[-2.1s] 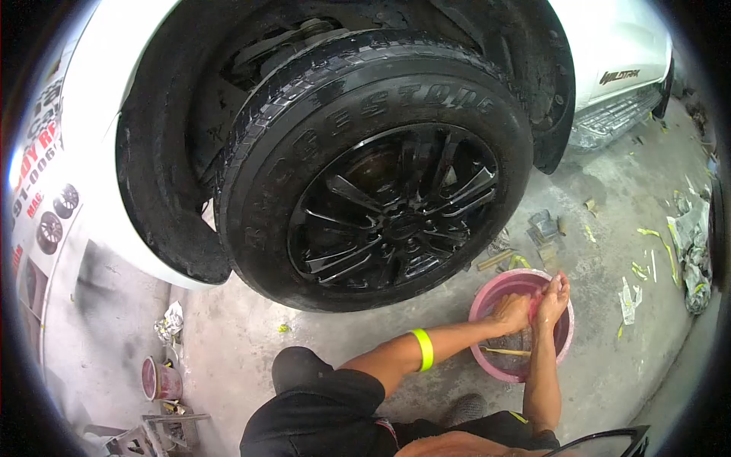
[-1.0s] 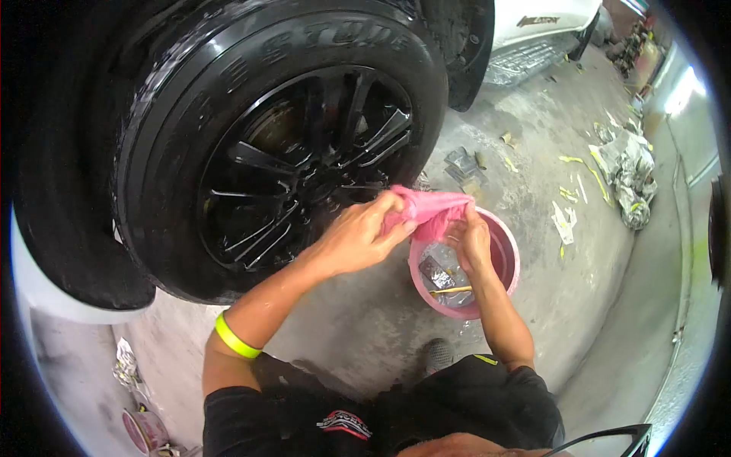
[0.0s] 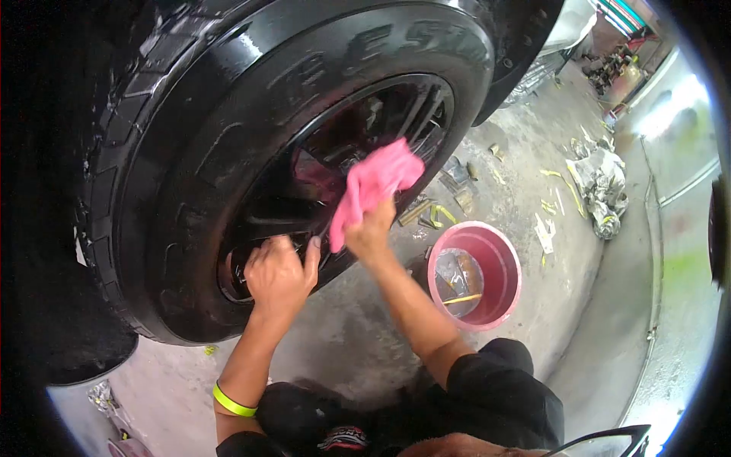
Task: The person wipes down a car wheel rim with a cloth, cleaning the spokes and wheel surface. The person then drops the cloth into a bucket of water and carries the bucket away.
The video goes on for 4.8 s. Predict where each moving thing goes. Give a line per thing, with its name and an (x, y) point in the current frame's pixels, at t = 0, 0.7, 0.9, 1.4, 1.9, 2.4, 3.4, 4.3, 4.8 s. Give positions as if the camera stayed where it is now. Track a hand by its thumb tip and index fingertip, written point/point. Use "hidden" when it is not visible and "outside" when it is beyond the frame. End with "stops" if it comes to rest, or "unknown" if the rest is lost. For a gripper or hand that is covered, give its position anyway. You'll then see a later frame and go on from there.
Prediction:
pink cloth: (375, 183) (383, 204) (406, 185) (427, 160) (429, 176) (404, 197) (394, 210) (400, 197) (391, 220)
left hand: (309, 239)/(278, 227) (311, 239)/(277, 240) (306, 238)/(273, 240) (308, 236)/(274, 244) (303, 235)/(273, 245) stops
right hand: (345, 191)/(363, 162) (356, 209)/(375, 183) (379, 177)/(406, 155) (410, 150)/(430, 145) (434, 166)/(427, 163) (397, 185)/(406, 175) (388, 202)/(389, 196) (393, 196)/(407, 202) (385, 207)/(391, 205)

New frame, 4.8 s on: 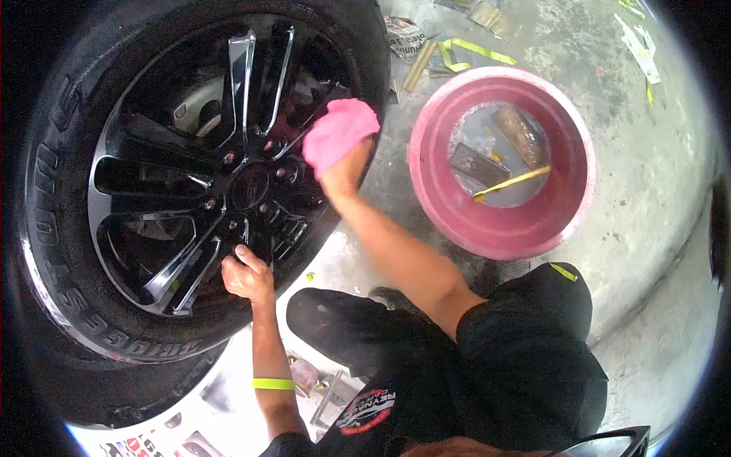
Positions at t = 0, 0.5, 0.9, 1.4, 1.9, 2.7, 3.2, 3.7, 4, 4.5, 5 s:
pink cloth: (339, 133) (348, 131) (335, 134) (331, 178) (333, 178) (347, 147) (324, 225) (311, 190) (313, 188) (304, 184) (305, 175)
right hand: (315, 130)/(332, 112) (352, 116)/(373, 105) (337, 122)/(358, 114) (322, 165)/(327, 151) (320, 173)/(317, 166) (352, 145)/(363, 116) (327, 212)/(331, 193) (297, 194)/(309, 165) (308, 193)/(311, 171) (308, 193)/(304, 176) (309, 189)/(300, 167)

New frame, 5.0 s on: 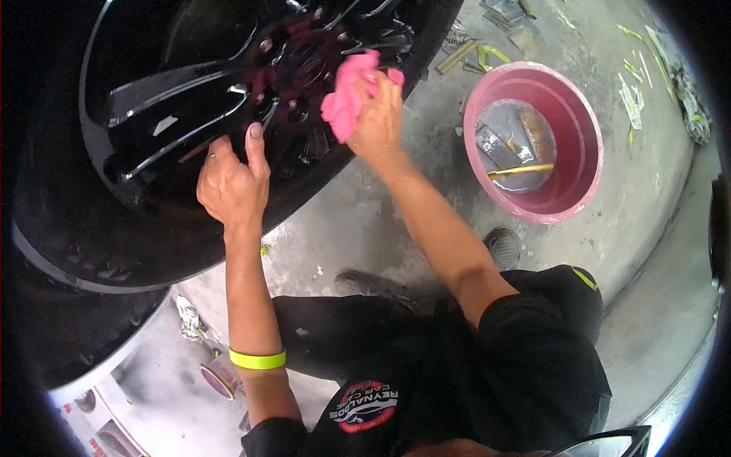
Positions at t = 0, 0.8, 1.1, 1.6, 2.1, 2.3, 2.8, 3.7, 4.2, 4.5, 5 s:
pink cloth: (352, 91) (310, 129) (314, 146) (324, 56) (296, 120) (314, 109) (364, 4) (349, 142) (348, 140) (344, 107) (334, 158)
left hand: (258, 124)/(227, 136) (256, 122)/(231, 139) (255, 121)/(226, 138) (231, 127)/(230, 142) (225, 139)/(230, 134) (227, 140)/(228, 135) (232, 130)/(232, 138) (240, 124)/(231, 136) stops
right hand: (346, 111)/(353, 79) (294, 137)/(301, 106) (287, 133)/(285, 124) (283, 76)/(307, 24) (264, 143)/(271, 93) (268, 136)/(280, 87) outside (336, 132)/(344, 131) (338, 127)/(334, 123) (324, 117)/(333, 103) (328, 164)/(324, 156)

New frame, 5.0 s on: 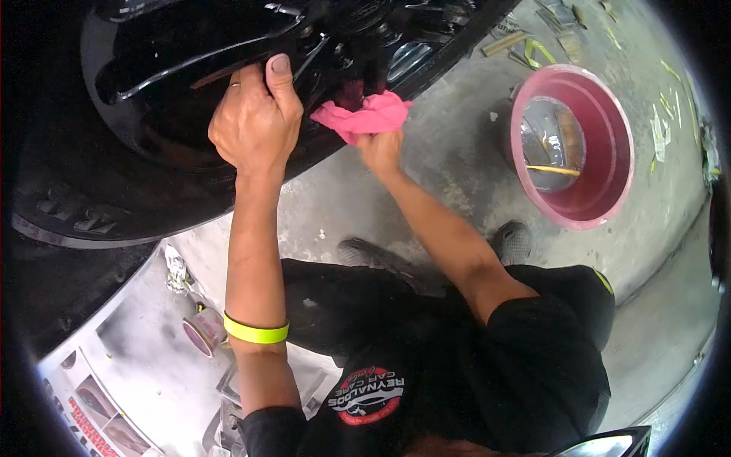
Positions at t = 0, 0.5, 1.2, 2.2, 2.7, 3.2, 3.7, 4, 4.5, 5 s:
pink cloth: (365, 117) (365, 83) (362, 93) (317, 108) (327, 114) (300, 127) (270, 148) (288, 104) (197, 158) (197, 136)
left hand: (283, 52)/(262, 73) (283, 52)/(262, 73) (282, 53)/(264, 70) (271, 69)/(265, 76) (222, 88)/(231, 78) (133, 245)/(132, 188) (86, 270)/(72, 230) (100, 313)/(80, 289) (112, 332)/(93, 301) (109, 289)/(92, 262)
right hand: (358, 122)/(356, 113) (337, 95)/(343, 93) (340, 97)/(332, 95) (302, 130)/(314, 123) (329, 118)/(334, 114) (278, 150)/(275, 121) (270, 148)/(269, 119) (255, 144)/(241, 117) (175, 179)/(174, 166) (188, 167)/(161, 153)

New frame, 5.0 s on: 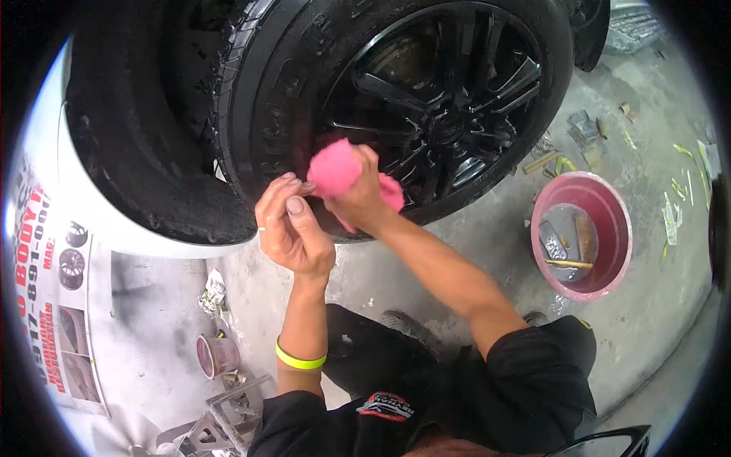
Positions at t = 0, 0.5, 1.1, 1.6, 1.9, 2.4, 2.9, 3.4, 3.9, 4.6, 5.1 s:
pink cloth: (343, 171) (369, 148) (452, 137) (373, 104) (424, 109) (457, 60) (456, 56) (486, 22) (468, 39) (483, 106) (473, 131)
left hand: (294, 196)/(296, 177) (296, 197)/(299, 179) (310, 187)/(315, 173) (336, 179)/(340, 167) (351, 160)/(356, 151) (369, 153)/(373, 145) (372, 157)/(378, 149) (387, 163)/(393, 155) (367, 145)/(358, 123) (362, 165)/(357, 147) (377, 160)/(380, 146)
right hand: (325, 188)/(320, 168) (343, 160)/(342, 143) (424, 134)/(428, 122) (345, 115)/(352, 102) (398, 107)/(406, 98) (436, 43)/(471, 37) (447, 39)/(471, 32) (453, 16)/(471, 10) (449, 44)/(456, 30) (452, 105)/(456, 94) (453, 106)/(461, 96)

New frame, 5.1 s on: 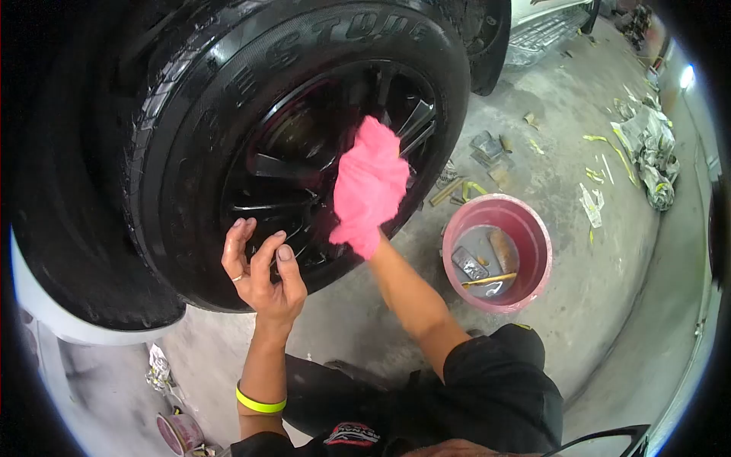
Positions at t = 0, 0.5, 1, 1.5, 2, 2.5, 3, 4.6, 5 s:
pink cloth: (370, 185) (367, 181) (367, 243) (349, 253) (364, 255) (303, 248) (327, 230) (326, 260) (327, 294)
left hand: (276, 243)/(277, 229) (274, 248)/(269, 234) (255, 252)/(242, 238) (265, 253)/(253, 234) (262, 249)/(249, 229) (223, 280)/(214, 262) (229, 265)/(221, 245) (214, 298)/(205, 280) (293, 273)/(288, 274)
right hand: (348, 165)/(356, 152) (348, 137)/(365, 122) (365, 202)/(364, 207) (325, 236)/(328, 220) (330, 210)/(334, 217) (276, 235)/(276, 225) (300, 213)/(296, 207) (327, 245)/(332, 244) (318, 260)/(317, 269)

